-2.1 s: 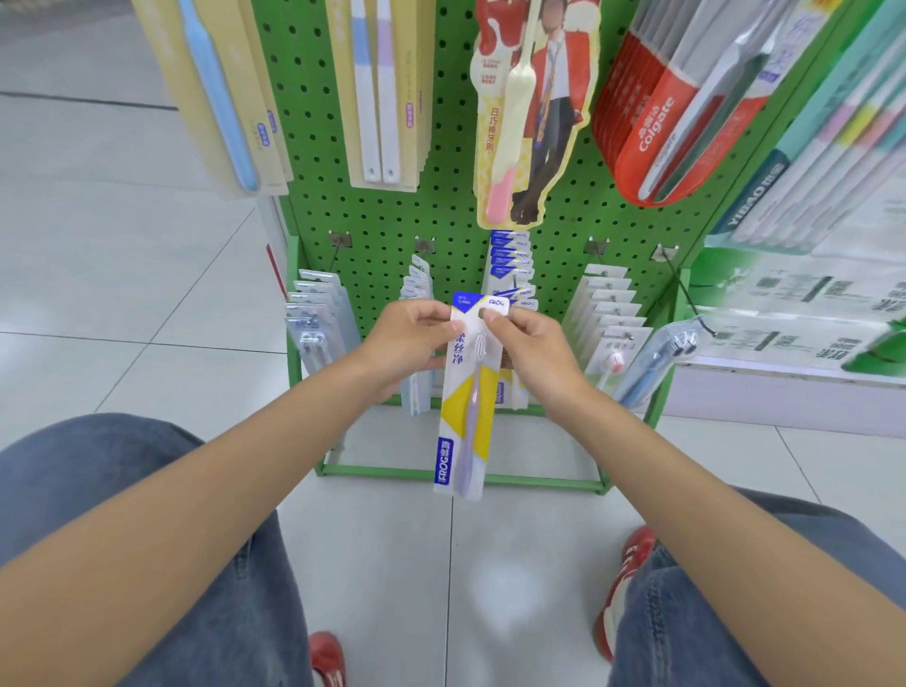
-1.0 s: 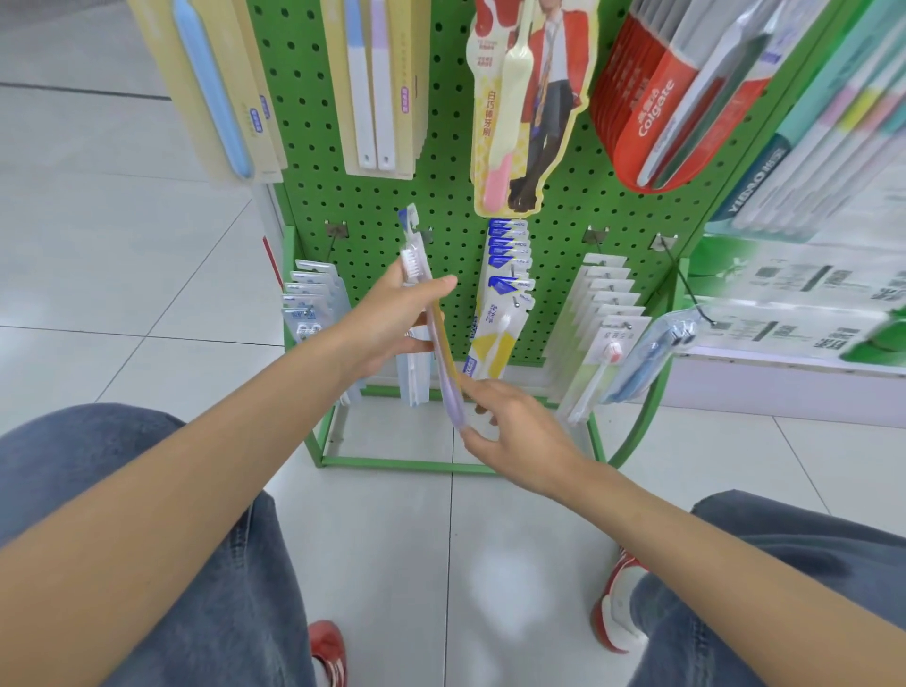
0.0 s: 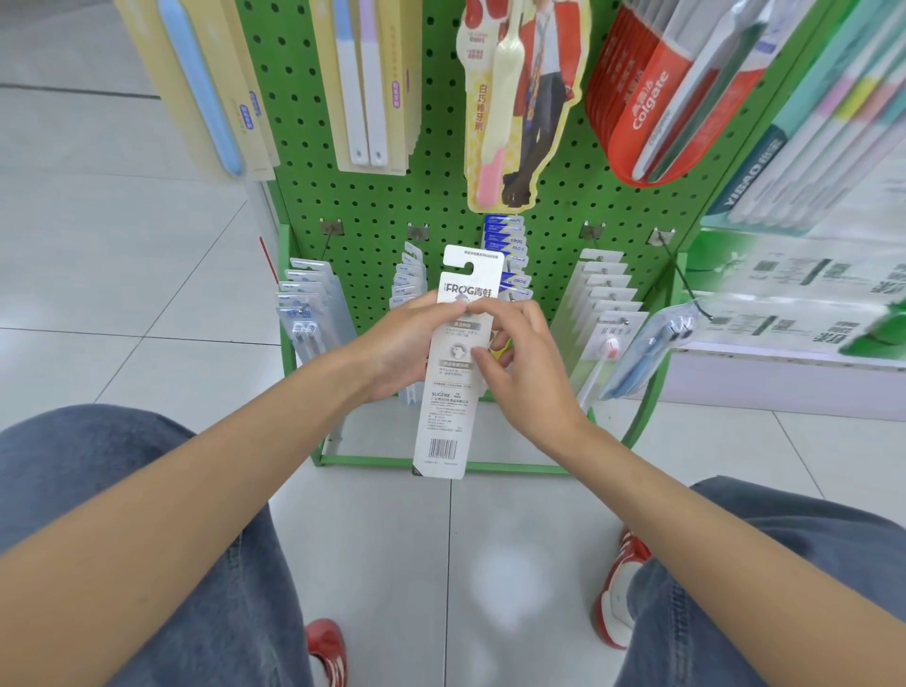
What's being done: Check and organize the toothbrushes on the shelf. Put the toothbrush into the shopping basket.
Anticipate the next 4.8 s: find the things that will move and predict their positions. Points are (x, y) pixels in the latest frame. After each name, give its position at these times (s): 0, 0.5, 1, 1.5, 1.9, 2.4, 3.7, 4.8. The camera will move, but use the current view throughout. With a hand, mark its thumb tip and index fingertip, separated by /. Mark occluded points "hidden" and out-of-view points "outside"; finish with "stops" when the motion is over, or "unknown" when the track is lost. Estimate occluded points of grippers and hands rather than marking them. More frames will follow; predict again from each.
FROG toothbrush pack with purple brush: (457, 364) (454, 372) (454, 375) (458, 363) (427, 395) (348, 405) outside (34, 648)
left hand: (466, 308)/(490, 301) (466, 321)/(486, 308) (466, 321)/(484, 312) (447, 351)/(460, 364) (428, 358)/(416, 361) (344, 341)/(313, 334) outside (385, 339)/(393, 353)
right hand: (478, 350)/(466, 304) (484, 356)/(489, 314) (484, 354)/(499, 289) (521, 310)/(498, 323) (503, 359)/(504, 371) (457, 370)/(464, 398) (92, 573)/(90, 562) (459, 327)/(446, 324)

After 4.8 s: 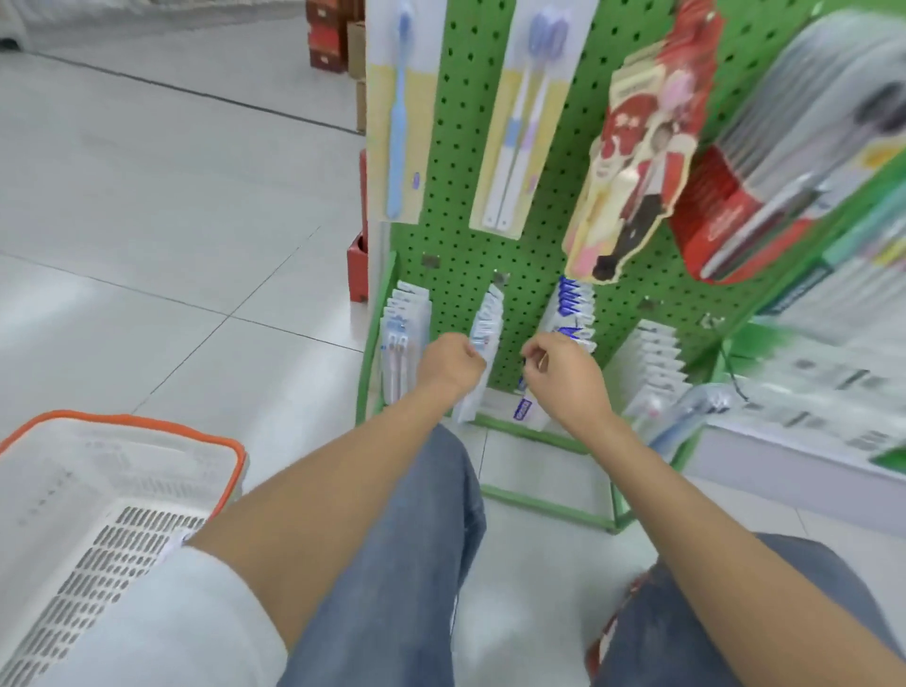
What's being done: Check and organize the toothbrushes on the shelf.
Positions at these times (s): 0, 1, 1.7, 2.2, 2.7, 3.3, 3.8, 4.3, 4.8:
FROG toothbrush pack with green brush: hidden (551, 361) (532, 397) (535, 416) (578, 423) (595, 408) (601, 410) (604, 411) (606, 419)
left hand: (469, 362)/(473, 375) (557, 313)/(547, 327) (534, 340)/(532, 353) (545, 361)/(546, 371) (578, 398)/(584, 398) (594, 377)/(605, 378) (650, 397)/(606, 377) (610, 388)/(624, 377) (610, 395)/(630, 387)
right hand: (535, 365)/(524, 360) (593, 353)/(585, 321) (592, 370)/(586, 352) (557, 373)/(558, 368) (628, 375)/(619, 402) (584, 491)/(576, 481) (589, 503)/(580, 464) (569, 490)/(587, 464) (616, 424)/(629, 432)

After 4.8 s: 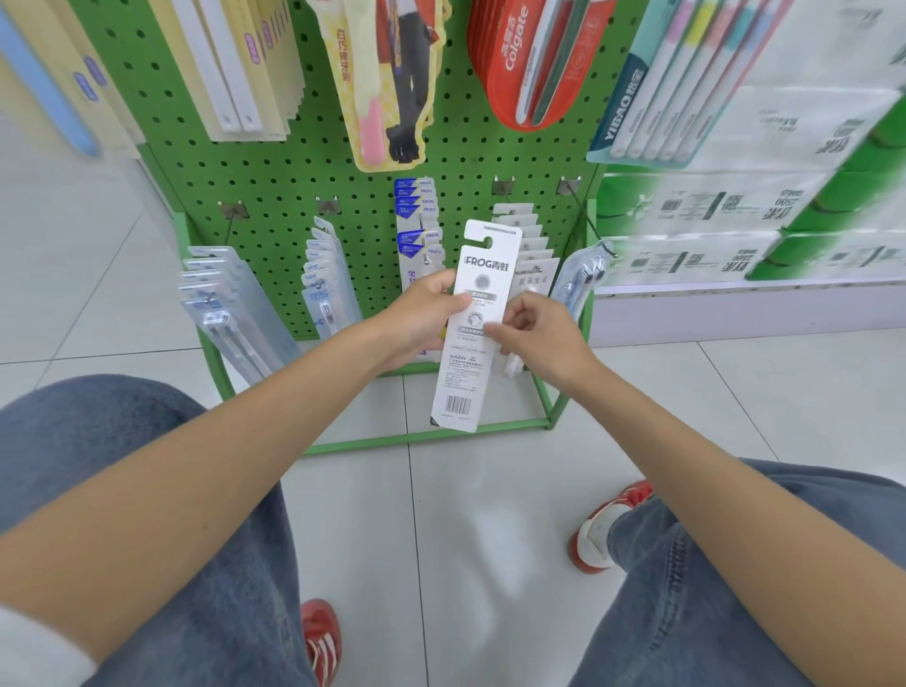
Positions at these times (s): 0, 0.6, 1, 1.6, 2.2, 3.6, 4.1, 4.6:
FROG toothbrush pack with green brush: (474, 327) (467, 323) (468, 326) (467, 330) (370, 298) (400, 286) hidden hidden
left hand: (469, 299)/(488, 284) (457, 296)/(474, 279) (456, 275)/(477, 269) (439, 266)/(439, 264) (360, 239)/(356, 253) (387, 229)/(395, 225) (386, 211)/(392, 211) (404, 221)/(406, 218)
right hand: (486, 329)/(502, 332) (503, 257)/(499, 253) (459, 310)/(453, 287) (485, 307)/(479, 313) (476, 256)/(455, 243) (437, 234)/(424, 236) (438, 235)/(434, 238) (433, 222)/(422, 223)

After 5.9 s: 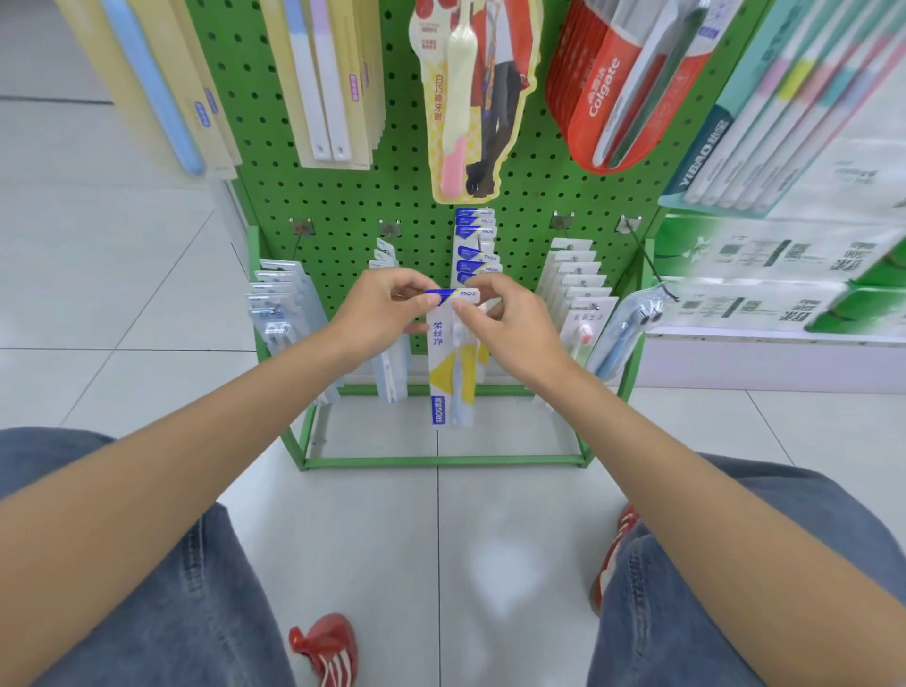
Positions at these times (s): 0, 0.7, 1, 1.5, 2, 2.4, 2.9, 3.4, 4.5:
FROG toothbrush pack with blue brush: (452, 361) (497, 348) (515, 341) (521, 337) (509, 316) (514, 327) (513, 344) (516, 339) (502, 355)
left hand: (434, 298)/(440, 299) (492, 308)/(502, 304) (509, 298)/(513, 303) (517, 307)/(534, 298) (508, 317)/(519, 274) (515, 313)/(530, 296) (514, 327)/(533, 311) (511, 313)/(526, 298) (493, 289)/(492, 293)
right hand: (458, 299)/(462, 294) (526, 303)/(521, 338) (521, 395)/(517, 397) (518, 426)/(520, 426) (506, 417)/(513, 349) (508, 405)/(500, 395) (550, 312)/(550, 320) (554, 292)/(555, 277) (536, 333)/(515, 333)

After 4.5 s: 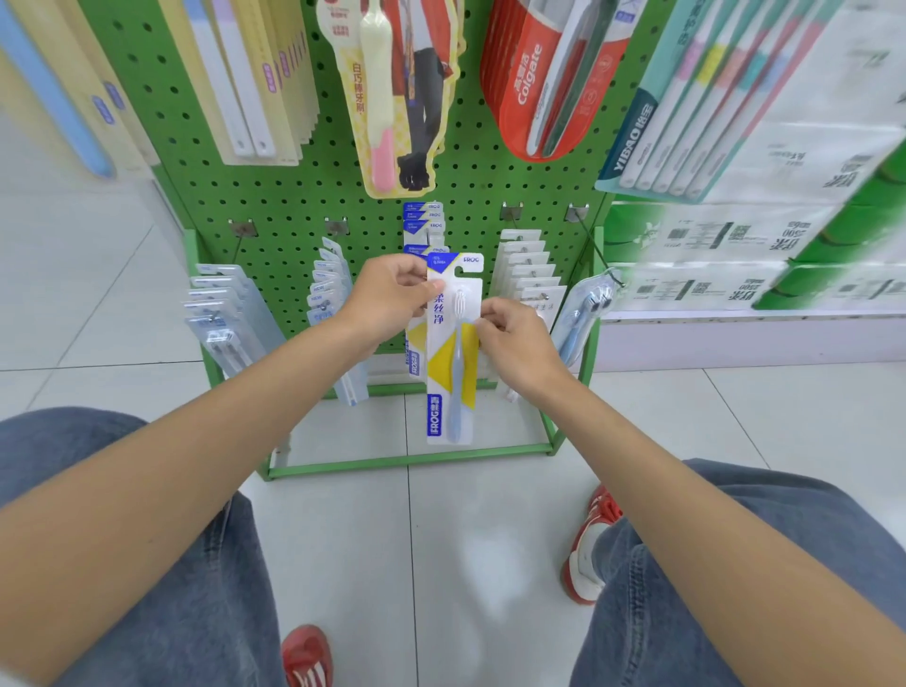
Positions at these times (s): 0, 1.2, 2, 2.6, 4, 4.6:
FROG toothbrush pack with blue brush: (453, 350) (400, 286) hidden hidden hidden hidden
FROG toothbrush pack with white brush: hidden hidden hidden (407, 287) (378, 328) (436, 366)
left hand: (439, 284)/(438, 288) (386, 249)/(393, 247) (405, 243)/(410, 240) (406, 237)/(410, 232) (356, 264)/(364, 272) (426, 288)/(433, 297)
right hand: (485, 326)/(465, 328) (457, 234)/(440, 229) (458, 235)/(446, 227) (452, 236)/(438, 230) (454, 288)/(435, 275) (443, 288)/(450, 303)

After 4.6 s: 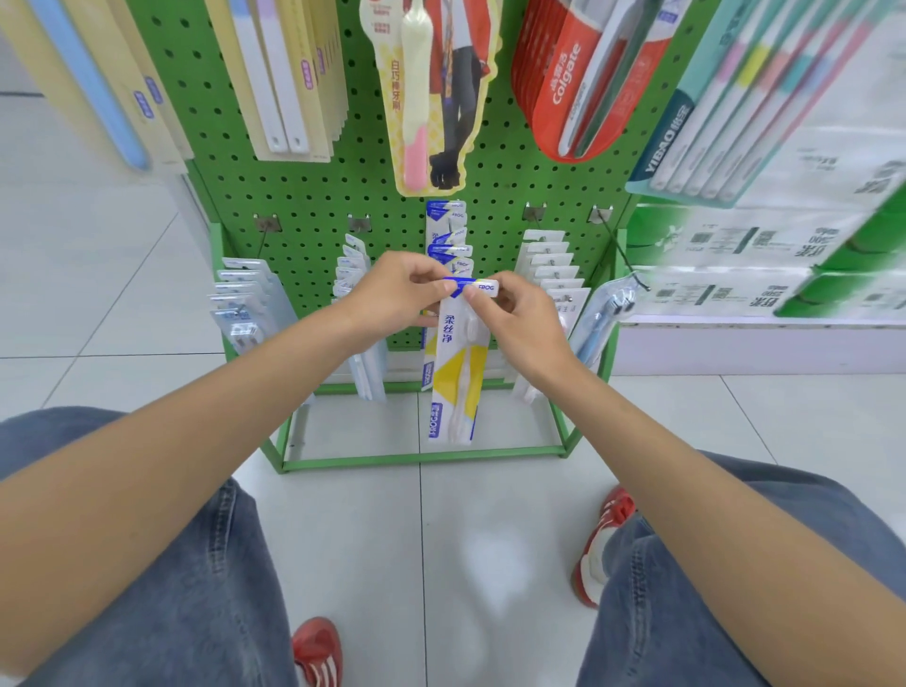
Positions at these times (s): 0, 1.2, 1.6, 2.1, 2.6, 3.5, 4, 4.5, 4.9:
FROG toothbrush pack with white brush: (459, 365) (499, 324) (493, 305) (508, 307) (504, 325) (503, 328) (505, 359) (479, 349) (401, 334)
left hand: (451, 287)/(457, 296) (487, 256)/(495, 272) (517, 290)/(507, 268) (496, 288)/(518, 259) (498, 299)/(525, 278) (489, 285)/(496, 274) (472, 257)/(472, 248) (468, 267)/(469, 273) (399, 262)/(403, 267)
right hand: (468, 287)/(475, 302) (502, 421)/(494, 404) (492, 411)/(484, 349) (480, 411)/(480, 381) (499, 342)/(497, 321) (473, 314)/(507, 251) (490, 301)/(478, 310) (476, 314)/(475, 303) (483, 290)/(483, 268)

